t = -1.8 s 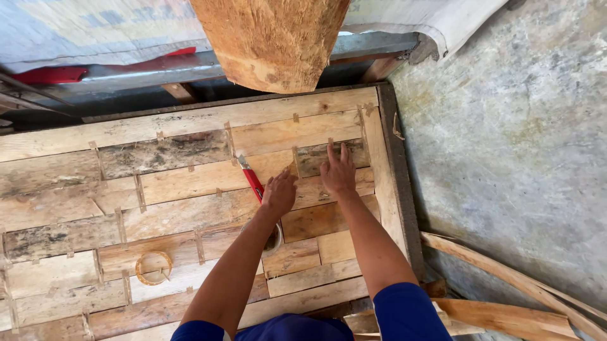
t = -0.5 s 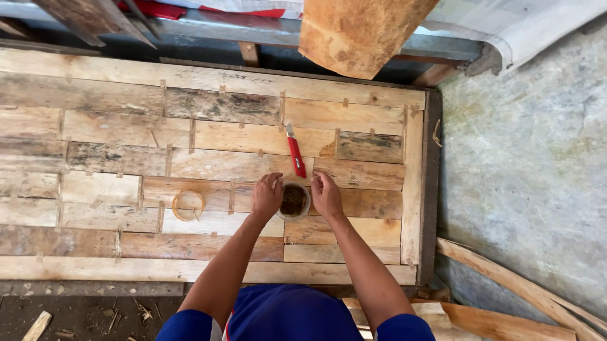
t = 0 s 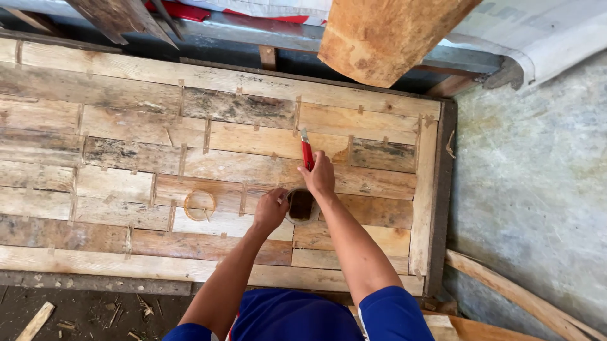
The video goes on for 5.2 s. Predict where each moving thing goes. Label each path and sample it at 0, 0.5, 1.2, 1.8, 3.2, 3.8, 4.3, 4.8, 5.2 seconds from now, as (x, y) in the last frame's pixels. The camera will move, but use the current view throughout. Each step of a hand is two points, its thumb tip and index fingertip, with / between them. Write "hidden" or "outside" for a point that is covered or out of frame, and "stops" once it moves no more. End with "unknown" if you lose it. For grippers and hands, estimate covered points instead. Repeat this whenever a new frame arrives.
red utility knife: (307, 153) (322, 155) (336, 197) (335, 196) (339, 228) (339, 230) (342, 234) (333, 238) (307, 240)
clear plastic cup with a dark sponge: (300, 204) (284, 152) (282, 139) stops
left hand: (287, 199)/(288, 193) (267, 152)/(265, 150) (308, 198)/(308, 187) (317, 207)/(329, 188) (312, 234)/(322, 215) (315, 237)/(325, 216) (318, 237)/(321, 219) (294, 242)/(295, 221) (275, 246)/(278, 222)
right hand: (298, 168)/(314, 155) (315, 167)/(324, 159) (336, 211)/(342, 191) (336, 213)/(343, 193) (341, 248)/(347, 228) (341, 249)/(347, 228) (348, 252)/(352, 232) (339, 254)/(341, 234) (310, 256)/(311, 237)

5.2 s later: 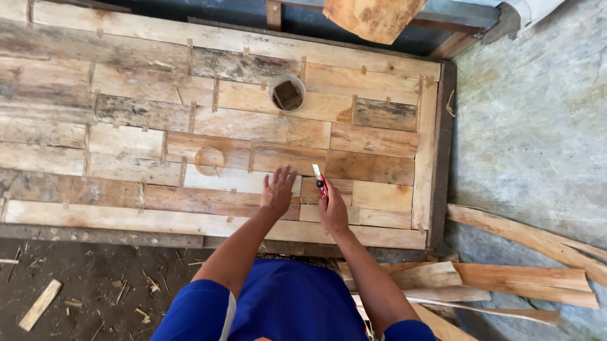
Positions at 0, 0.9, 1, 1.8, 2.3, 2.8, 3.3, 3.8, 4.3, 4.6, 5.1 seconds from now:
red utility knife: (322, 185) (278, 178) (272, 177) (269, 165) stops
strip of brown paper tape: (210, 161) (210, 161) (210, 161) (279, 177) (303, 168) (313, 145) (312, 105) (305, 85) (306, 91) (297, 94) (296, 110)
left hand: (290, 192)/(294, 169) (255, 183)/(257, 179) (246, 177)/(245, 172) (273, 179)/(279, 173) (295, 166)/(295, 169) (307, 151)/(307, 153) (303, 106)/(301, 114) (296, 79)/(290, 78) (294, 83)/(289, 82) (290, 92)/(286, 93) (286, 121)/(287, 118)
right hand: (325, 195)/(327, 177) (278, 180)/(282, 179) (273, 179)/(277, 176) (282, 173)/(279, 173) (311, 157)/(306, 157) (317, 146)/(319, 140) (320, 94)/(319, 94) (301, 79)/(316, 73) (296, 80)/(316, 79) (297, 81)/(314, 83) (298, 85)/(313, 86)

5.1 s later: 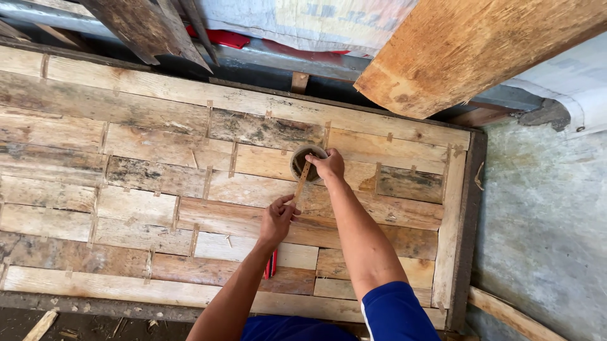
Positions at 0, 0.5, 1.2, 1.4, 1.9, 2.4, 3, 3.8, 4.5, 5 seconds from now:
strip of brown paper tape: (303, 180) (305, 182) (315, 193) (318, 198) (351, 221) (357, 220) (366, 220) (363, 220) (353, 218) (353, 219)
left hand: (293, 203)/(294, 196) (295, 208)/(297, 203) (302, 219)/(304, 215) (306, 225)/(307, 219) (339, 245)/(338, 245) (354, 245)/(350, 248) (360, 244)/(357, 245) (359, 242)/(358, 246) (350, 239)/(350, 243) (350, 239)/(350, 243)
right hand: (306, 157)/(322, 156) (313, 149)/(322, 156) (324, 174)/(325, 176) (330, 176)/(330, 177) (362, 196)/(362, 200) (365, 195)/(365, 197) (373, 195)/(372, 198) (368, 195)/(367, 196) (358, 192)/(361, 194) (358, 192)/(361, 194)

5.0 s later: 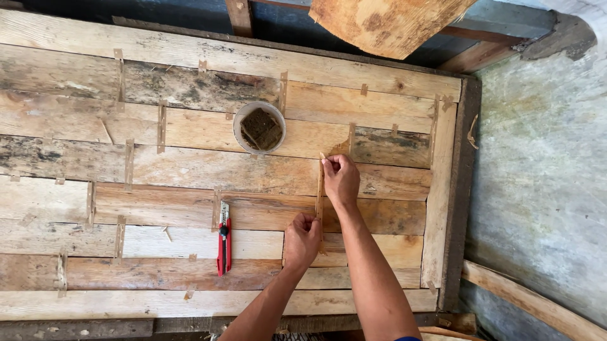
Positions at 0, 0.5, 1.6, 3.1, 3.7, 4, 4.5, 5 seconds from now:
left hand: (317, 219)/(318, 224) (318, 217)/(317, 228) (303, 187)/(308, 161) stops
right hand: (324, 159)/(329, 162) (323, 159)/(332, 163) (326, 157)/(334, 163) (323, 155)/(333, 163) (324, 157)/(338, 171) (321, 158)/(337, 171) (319, 165)/(337, 172) (318, 170)/(338, 171)

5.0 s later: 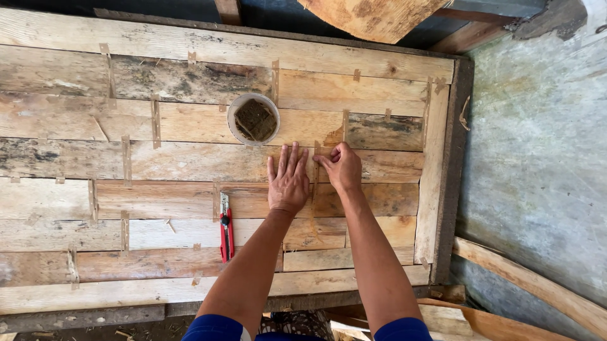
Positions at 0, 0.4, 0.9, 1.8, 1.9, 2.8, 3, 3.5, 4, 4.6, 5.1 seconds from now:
right hand: (313, 157)/(333, 157) (312, 162)/(333, 156) (314, 165)/(334, 158) (314, 173)/(331, 162) (314, 173)/(331, 161) (322, 176)/(329, 177) (320, 174)/(328, 178) (315, 176)/(326, 179) (314, 181)/(327, 179) (315, 186)/(326, 180) (314, 188)/(326, 178)

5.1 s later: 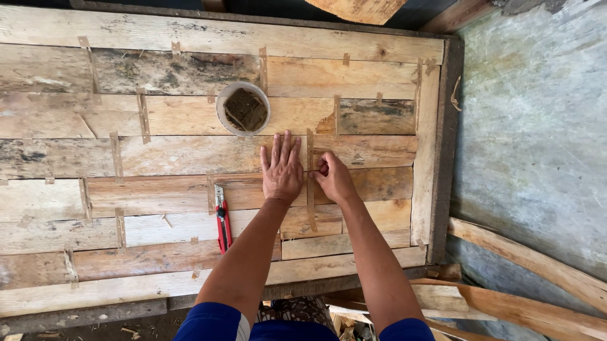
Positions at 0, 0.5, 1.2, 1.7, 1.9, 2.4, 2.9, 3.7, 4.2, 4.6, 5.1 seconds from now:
left hand: (297, 163)/(296, 136) (298, 162)/(297, 136) (307, 161)/(306, 137) (308, 160)/(301, 134) (308, 160)/(298, 134) (307, 161)/(298, 135) (301, 159)/(298, 136) (314, 217)/(297, 229) (325, 217)/(322, 226) (325, 218)/(319, 226) (330, 221)/(323, 223)
right hand: (308, 174)/(320, 164) (310, 168)/(320, 166) (310, 150)/(325, 149) (308, 147)/(325, 147) (306, 146)/(325, 148) (306, 132)/(327, 147) (317, 143)/(326, 147) (312, 174)/(320, 175) (311, 174)/(321, 176) (307, 175)/(322, 177) (306, 176)/(323, 172)

